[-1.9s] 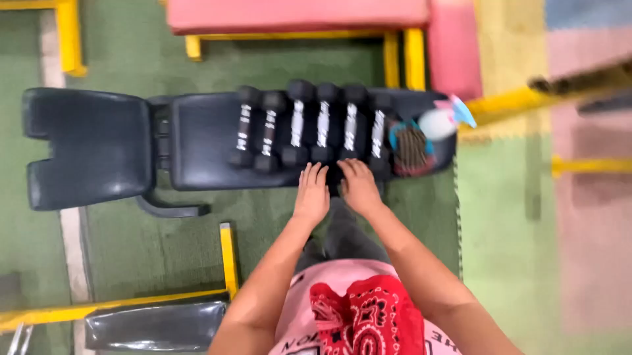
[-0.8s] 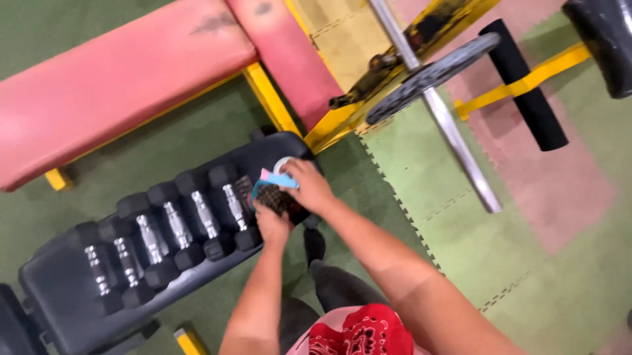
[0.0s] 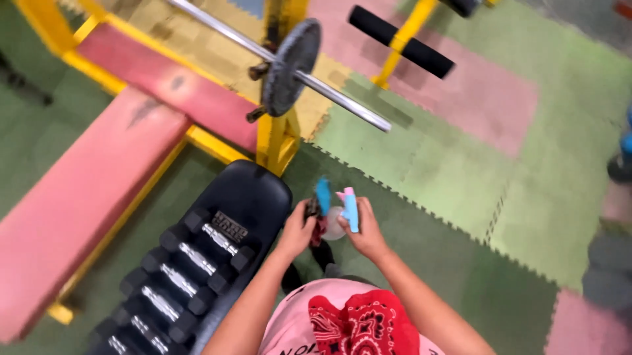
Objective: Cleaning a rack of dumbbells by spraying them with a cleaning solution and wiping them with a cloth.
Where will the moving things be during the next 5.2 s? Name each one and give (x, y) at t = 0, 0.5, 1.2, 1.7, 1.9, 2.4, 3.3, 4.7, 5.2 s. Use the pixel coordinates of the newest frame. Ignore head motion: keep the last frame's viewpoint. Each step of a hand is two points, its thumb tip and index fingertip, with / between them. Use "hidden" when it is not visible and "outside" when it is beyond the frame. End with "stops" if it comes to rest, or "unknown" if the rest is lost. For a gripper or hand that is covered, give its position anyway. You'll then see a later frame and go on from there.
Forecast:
white spray bottle with blue and pink trigger: (342, 217) (303, 148) (312, 100) (262, 100) (246, 110) (222, 114) (179, 105) (138, 71) (131, 55)
checkered cloth with red and blue edges: (317, 209) (271, 152) (277, 99) (225, 84) (212, 96) (196, 92) (163, 47) (128, 17) (131, 2)
left hand: (311, 217)/(310, 202) (251, 160)/(252, 155) (265, 104)/(244, 98) (214, 121)/(194, 113) (204, 121)/(176, 115) (162, 103)/(145, 99) (129, 94)/(110, 94) (85, 47)/(70, 41) (80, 30)/(65, 16)
right hand: (337, 221)/(346, 204) (267, 156)/(260, 138) (241, 89)/(228, 93) (190, 108)/(183, 94) (177, 122)/(170, 107) (158, 105)/(139, 92) (110, 19)/(117, 36) outside/(95, 12) outside

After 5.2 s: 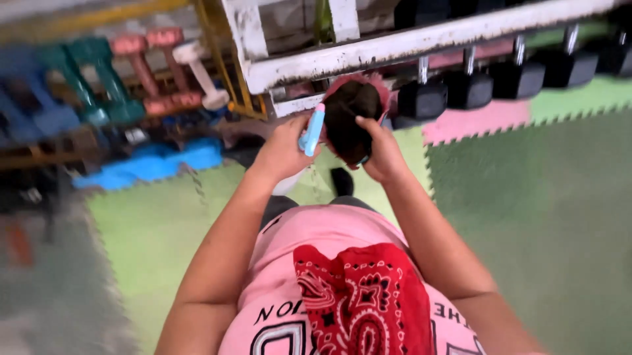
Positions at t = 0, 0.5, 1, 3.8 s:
white spray bottle with blue and pink trigger: (301, 153) (284, 106) (281, 76) (303, 84)
checkered cloth with red and blue edges: (353, 118) (351, 83) (366, 26) hidden
left hand: (317, 146)/(313, 121) (309, 99)/(300, 87) (291, 76)/(295, 50) (314, 82)/(315, 55)
right hand: (360, 119)/(347, 111) (346, 89)/(349, 80) (372, 69)/(354, 25) unknown

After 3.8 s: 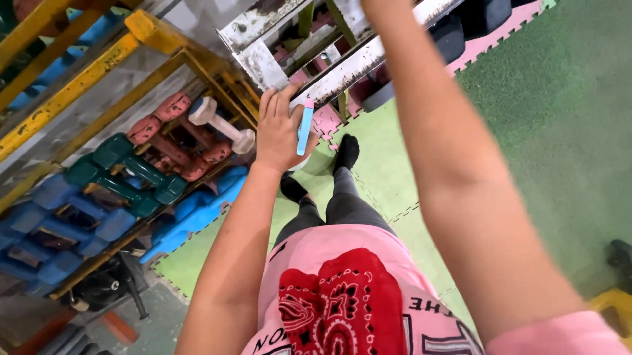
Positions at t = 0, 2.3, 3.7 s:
white spray bottle with blue and pink trigger: (301, 141) (311, 133) (255, 106)
left hand: (311, 134)/(303, 109) (323, 123)/(312, 96) (271, 105)/(271, 73)

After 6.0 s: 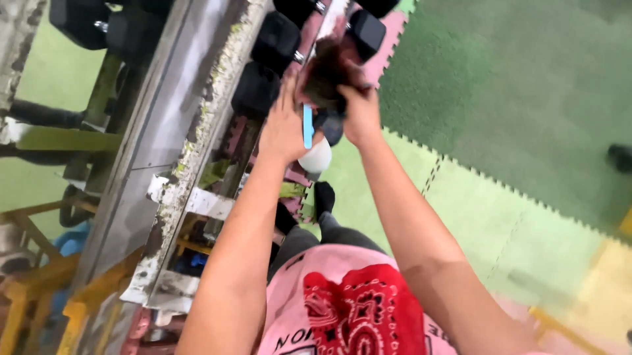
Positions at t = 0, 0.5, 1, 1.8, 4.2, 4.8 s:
white spray bottle with blue and pink trigger: (312, 143) (308, 163) (326, 154) (319, 135) (264, 45) (261, 47)
checkered cloth with red and blue edges: (331, 74) (378, 154) (392, 140) (383, 101) (315, 4) (327, 18)
left hand: (319, 133)/(309, 103) (318, 155)/(320, 133) (339, 133)/(341, 126) (332, 103)/(326, 99) outside (285, 12)/outside
right hand: (337, 88)/(339, 67) (383, 152)/(383, 143) (398, 138)/(389, 126) (386, 102)/(382, 87) (317, 26)/outside (347, 24)/(329, 7)

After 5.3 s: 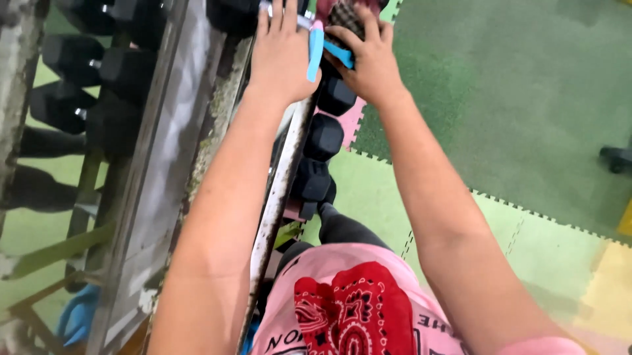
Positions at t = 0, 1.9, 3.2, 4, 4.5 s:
white spray bottle with blue and pink trigger: (301, 84) (268, 55) hidden (272, 94) (272, 104)
checkered cloth with red and blue edges: (344, 25) (350, 13) (343, 27) (348, 75) (381, 54)
left hand: (310, 58)/(300, 31) (277, 13)/outside unknown
right hand: (334, 60)/(331, 31) (344, 42)/(329, 17) (336, 56)/(337, 30) (345, 104)/(331, 79) (380, 78)/(382, 56)

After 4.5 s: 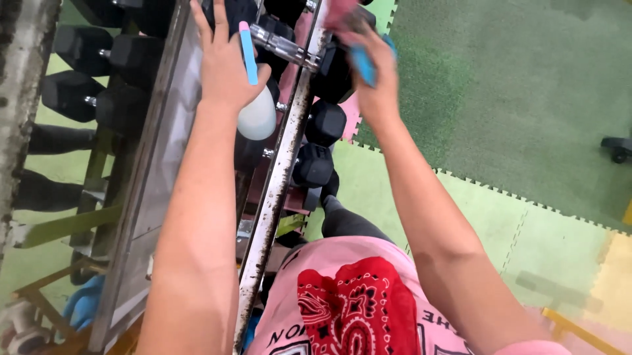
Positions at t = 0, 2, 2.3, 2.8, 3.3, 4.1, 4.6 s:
white spray bottle with blue and pink trigger: (255, 94) (264, 90) (265, 93) (263, 100) (287, 85) (345, 101) (341, 108)
checkered cloth with red and blue edges: (355, 37) hidden (294, 38) (282, 26) (320, 55) (328, 76) (323, 86)
large black hex dumbbell with chrome handle: (280, 46) (280, 46) (280, 46) (280, 46) (280, 46) (270, 42) (265, 61)
left hand: (256, 66)/(246, 58) (273, 67)/(256, 35) (274, 70)/(263, 46) (278, 84)/(261, 51) (300, 65)/(279, 29) (285, 58)/(289, 28) (270, 73)/(267, 68)

